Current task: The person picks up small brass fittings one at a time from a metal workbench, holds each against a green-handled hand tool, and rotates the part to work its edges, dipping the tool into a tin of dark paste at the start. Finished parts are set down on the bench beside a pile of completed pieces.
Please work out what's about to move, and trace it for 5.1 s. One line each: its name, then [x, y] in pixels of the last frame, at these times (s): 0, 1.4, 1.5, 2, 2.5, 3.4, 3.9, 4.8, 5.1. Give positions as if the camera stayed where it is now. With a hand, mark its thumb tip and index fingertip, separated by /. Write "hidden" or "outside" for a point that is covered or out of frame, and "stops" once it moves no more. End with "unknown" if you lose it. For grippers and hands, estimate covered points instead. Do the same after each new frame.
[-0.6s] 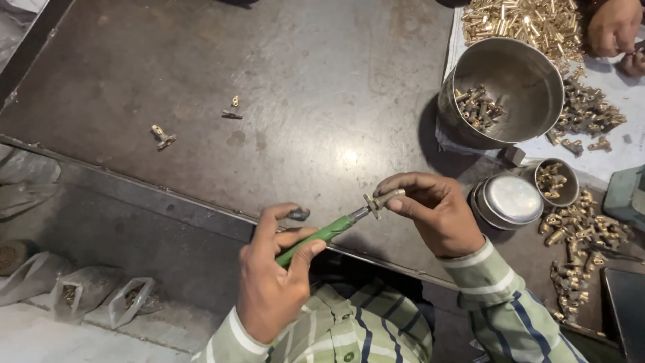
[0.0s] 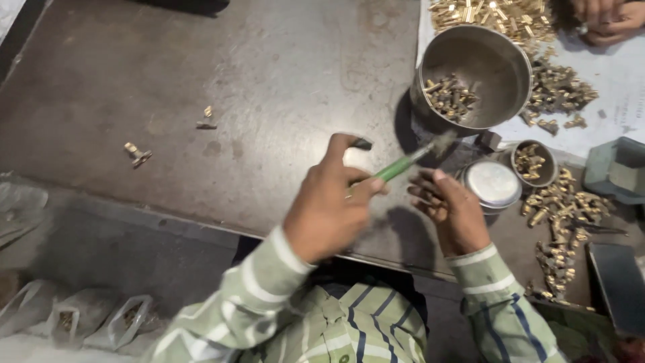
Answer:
green-handled hand tool: [391, 170] [432, 210] [453, 214] [496, 230] [506, 244] [494, 249] [521, 249] [502, 240] [480, 236]
bunch of brass fittings: [556, 266] [556, 266] [556, 266] [556, 266] [556, 266] [562, 272] [552, 276] [535, 272] [465, 247]
left hand: [375, 189]/[361, 157] [418, 222]/[412, 191] [440, 223]/[435, 193] [487, 239]/[483, 207] [495, 251]/[491, 220] [482, 256]/[477, 225] [508, 255]/[505, 221] [489, 246]/[490, 214] [466, 244]/[467, 212]
right hand: [441, 176]/[422, 174] [467, 210]/[457, 204] [486, 214]/[477, 207] [521, 234]/[512, 227] [549, 259]/[546, 251] [513, 285]/[551, 264] [552, 266]/[558, 260] [492, 269]/[531, 260] [463, 253]/[479, 242]

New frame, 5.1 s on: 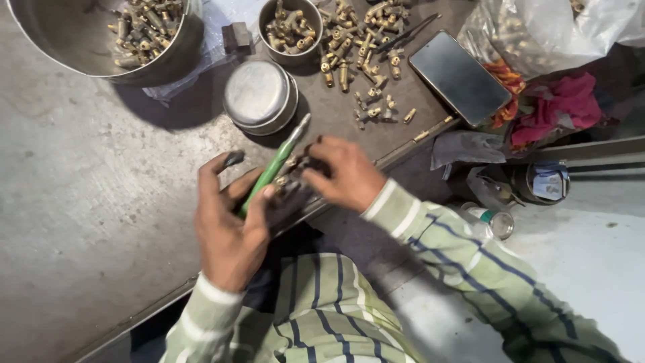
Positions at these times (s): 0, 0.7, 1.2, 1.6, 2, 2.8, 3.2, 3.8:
green-handled hand tool: [272, 167] [174, 222] [130, 262] [99, 320] [105, 347] [109, 326] [118, 328] outside
bunch of brass fittings: [292, 173] [273, 188] [200, 233] [176, 250] stops
T-shaped brass fitting: hidden hidden hidden hidden [189, 210] [185, 205] [174, 231] [208, 254]
left hand: [266, 187]/[237, 157] [168, 248]/[126, 229] [130, 287]/[84, 273] [98, 345]/[49, 339] outside/[66, 361] [113, 335]/[64, 328] [130, 340]/[77, 332] outside
right hand: [310, 169]/[316, 146] [308, 178]/[271, 142] [217, 229]/[175, 201] [227, 217]/[213, 200] [195, 209]/[185, 196] [199, 203]/[189, 191] [188, 227]/[169, 222] [211, 244]/[200, 234]

